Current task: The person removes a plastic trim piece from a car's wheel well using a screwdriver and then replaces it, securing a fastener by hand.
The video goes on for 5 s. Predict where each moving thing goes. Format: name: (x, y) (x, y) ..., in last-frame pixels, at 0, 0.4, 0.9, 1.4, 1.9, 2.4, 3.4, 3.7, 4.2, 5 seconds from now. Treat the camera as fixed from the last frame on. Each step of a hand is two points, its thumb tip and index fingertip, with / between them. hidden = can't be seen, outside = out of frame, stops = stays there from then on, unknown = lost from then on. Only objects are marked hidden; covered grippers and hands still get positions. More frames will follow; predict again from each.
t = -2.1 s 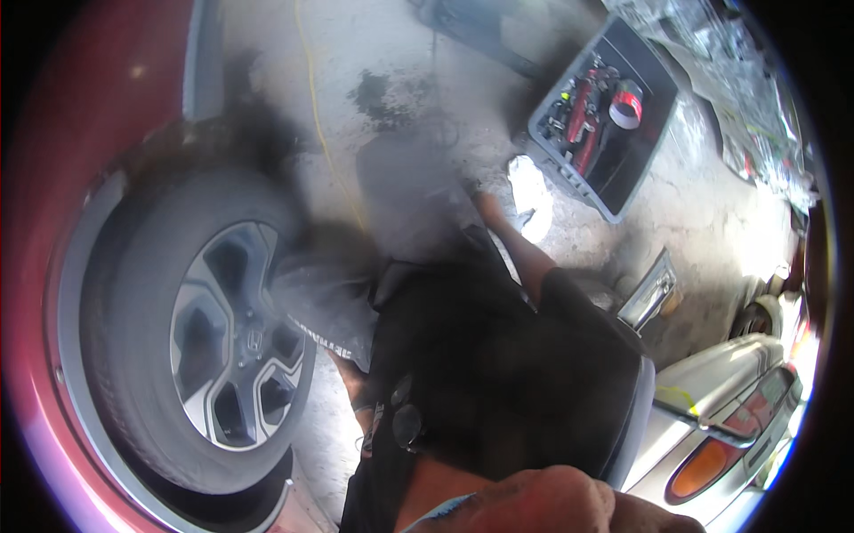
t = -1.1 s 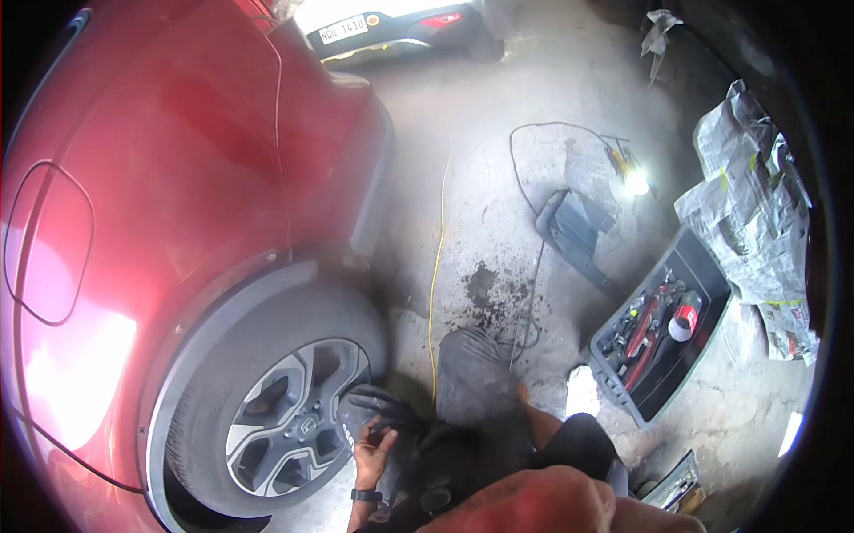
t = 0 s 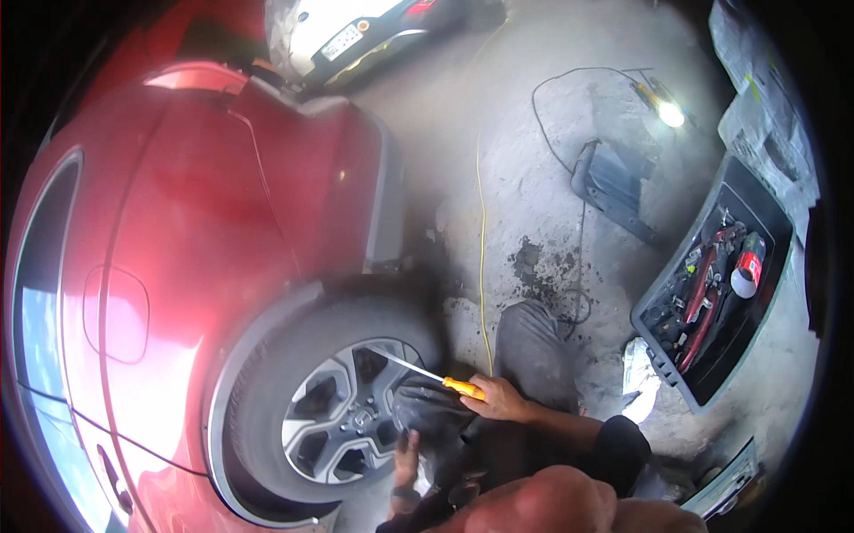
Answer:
yellow-handled screwdriver: (451, 384) (426, 434) (366, 485) (340, 491) (339, 486) stops
left hand: (414, 429)/(407, 426) (387, 448)/(383, 442) (337, 499)/(340, 489) (321, 500)/(326, 496) (319, 503)/(317, 494) stops
right hand: (465, 399)/(473, 388) (444, 437)/(446, 426) (378, 485)/(378, 476) (350, 491)/(352, 484) (346, 484)/(351, 479) (348, 483)/(353, 479) (349, 480)/(354, 478) (339, 481)/(351, 481) stops

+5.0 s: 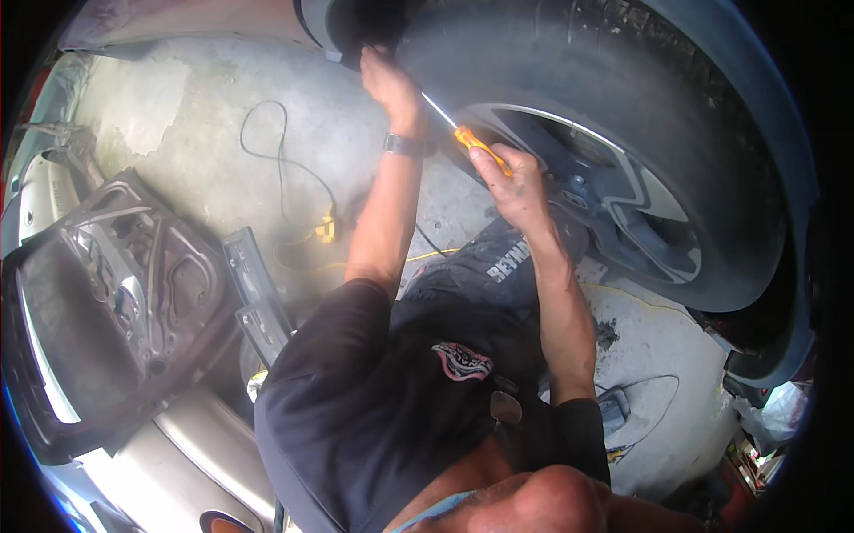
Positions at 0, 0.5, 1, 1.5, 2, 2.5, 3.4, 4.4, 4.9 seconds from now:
right hand: (476, 149)/(481, 164) (473, 150)/(474, 167) (476, 145)/(476, 172) (466, 153)/(478, 148) (469, 154)/(470, 164) (463, 160)/(468, 158) (465, 161)/(480, 151) (471, 166)/(484, 154) (463, 163)/(486, 160)

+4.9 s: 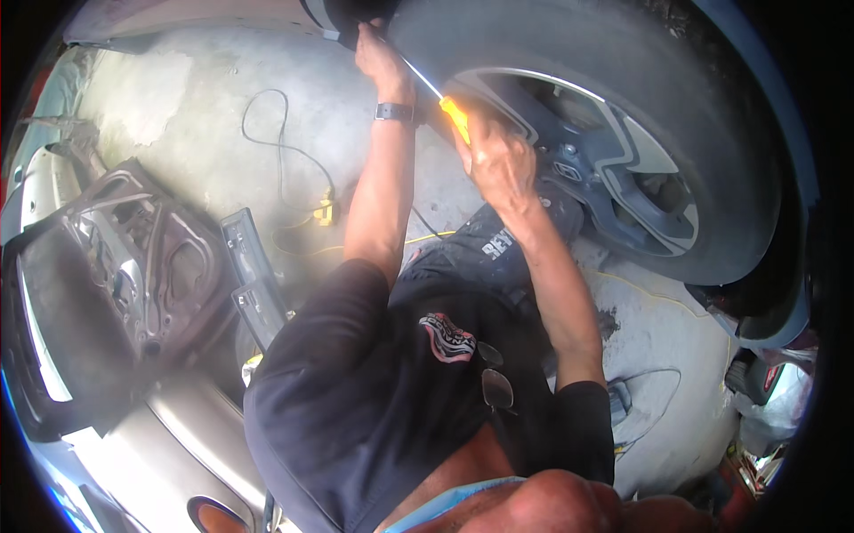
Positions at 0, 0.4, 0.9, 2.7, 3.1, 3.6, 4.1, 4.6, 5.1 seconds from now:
right hand: (453, 132)/(476, 128) (453, 133)/(461, 119) (452, 140)/(465, 121) (448, 129)/(468, 113) (455, 133)/(465, 131) (458, 132)/(464, 128) (454, 127)/(470, 113) (453, 133)/(477, 132) (447, 128)/(453, 130)

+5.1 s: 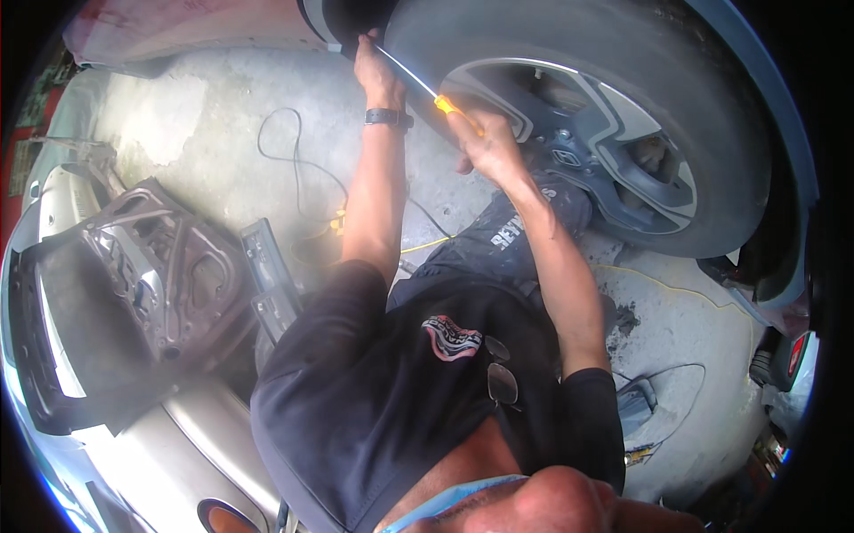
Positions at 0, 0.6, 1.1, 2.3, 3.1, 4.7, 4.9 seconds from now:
yellow-handled screwdriver: (443, 104) (439, 112) (441, 101) (442, 106) (438, 111) (438, 133) (491, 199)
left hand: (357, 39)/(377, 32) (353, 40)/(374, 35) (351, 36)/(372, 30) (354, 38)/(375, 29) (349, 37)/(370, 29) (354, 48)/(343, 36) (333, 29)/(348, 27)
right hand: (448, 124)/(454, 127) (455, 123)/(443, 131) (451, 118)/(454, 119) (446, 123)/(464, 118) (452, 118)/(443, 131) (440, 159)/(450, 144) (488, 223)/(494, 207)

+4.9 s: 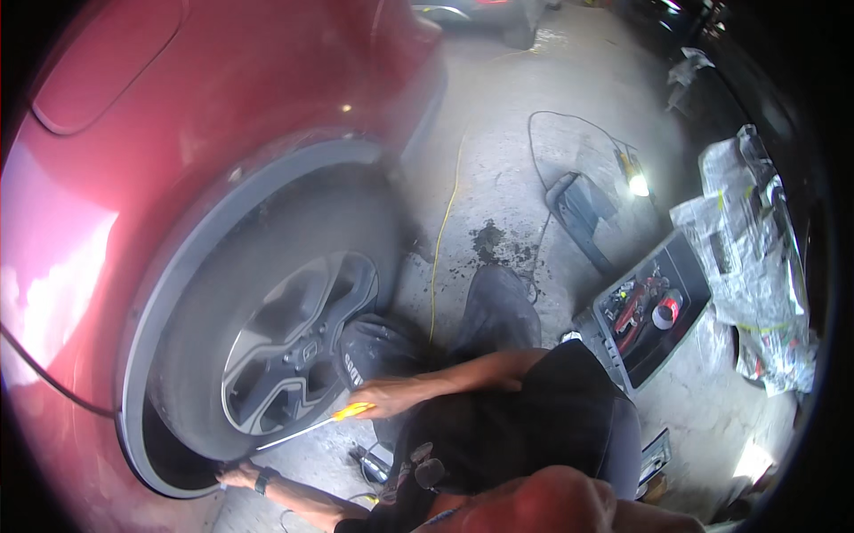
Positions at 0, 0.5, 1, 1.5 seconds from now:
yellow-handled screwdriver: (342, 414) (424, 347) stops
left hand: (215, 466)/(216, 457) (214, 454)/(222, 450) (215, 435)/(223, 431) (216, 432)/(224, 427)
right hand: (360, 420)/(351, 410) (433, 360)/(428, 349) stops

